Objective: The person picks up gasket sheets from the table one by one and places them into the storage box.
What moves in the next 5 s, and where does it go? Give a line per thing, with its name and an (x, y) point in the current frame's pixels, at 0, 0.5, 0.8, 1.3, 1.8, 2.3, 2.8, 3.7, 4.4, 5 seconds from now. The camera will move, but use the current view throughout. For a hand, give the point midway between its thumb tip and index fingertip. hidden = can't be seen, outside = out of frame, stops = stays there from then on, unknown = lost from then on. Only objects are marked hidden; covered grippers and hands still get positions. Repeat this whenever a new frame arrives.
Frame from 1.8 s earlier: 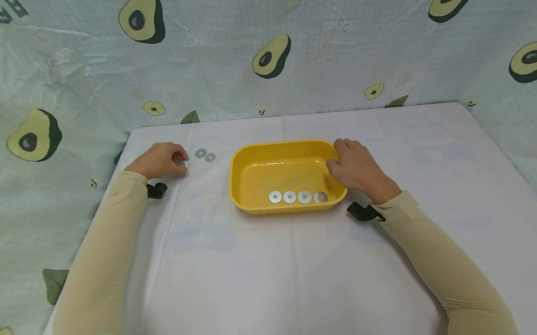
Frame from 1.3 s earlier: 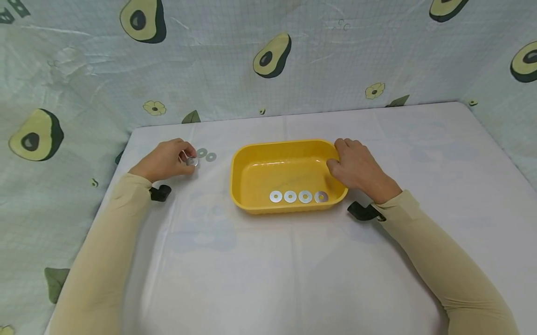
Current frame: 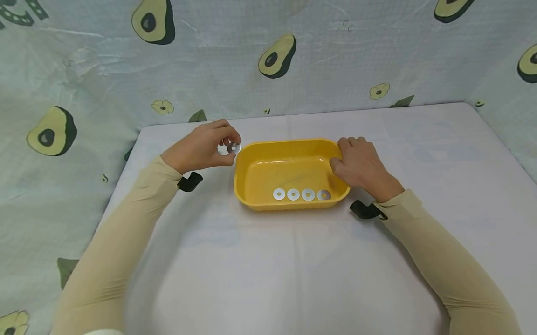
silver metal washer: (234, 148) (250, 149) (263, 148) (282, 154) (297, 161) (309, 170) (315, 176) (320, 180) stops
left hand: (231, 152) (247, 152) (260, 152) (280, 158) (295, 163) (308, 170) (314, 178) (319, 181) (320, 179) (313, 170)

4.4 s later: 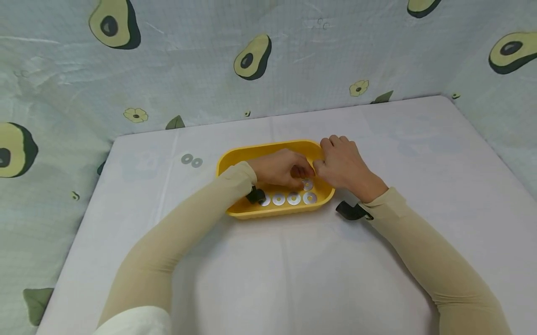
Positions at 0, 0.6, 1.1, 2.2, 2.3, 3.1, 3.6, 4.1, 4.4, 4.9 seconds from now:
left hand: (304, 182) (295, 173) (278, 158) (197, 138) (193, 140) (182, 147) (184, 155) stops

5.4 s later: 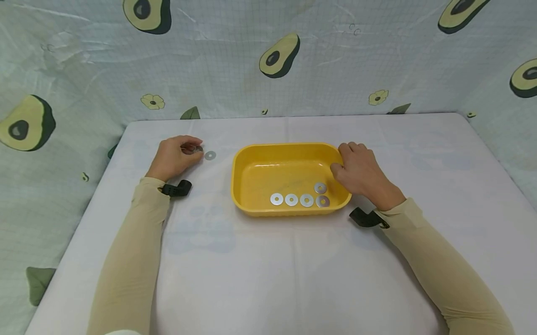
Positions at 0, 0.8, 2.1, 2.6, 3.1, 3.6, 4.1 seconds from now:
silver metal washer: (199, 150) (198, 150) (209, 147) (224, 148) (241, 154) (268, 158) (292, 159)
left hand: (199, 149) (198, 148) (208, 148) (225, 148) (241, 155) (267, 159) (292, 160)

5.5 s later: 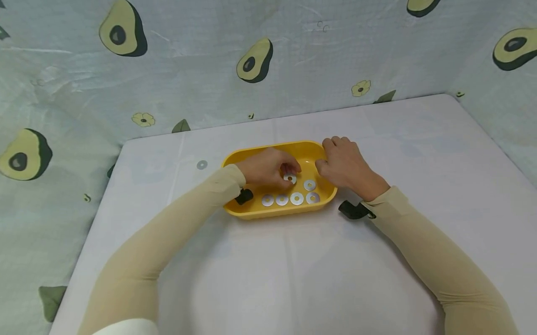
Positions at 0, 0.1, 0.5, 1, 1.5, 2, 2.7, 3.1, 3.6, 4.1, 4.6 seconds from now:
left hand: (292, 180) (293, 180) (296, 184) (297, 183) (290, 163) (259, 140) (206, 132) (199, 138) (202, 159) (201, 163) (202, 164)

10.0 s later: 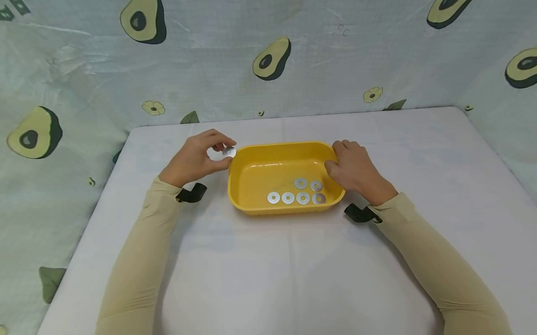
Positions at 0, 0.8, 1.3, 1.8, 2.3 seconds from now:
silver metal washer: (229, 152) (253, 154) (275, 163) (287, 175) (286, 184)
left hand: (229, 153) (252, 157) (275, 166) (287, 177) (286, 187)

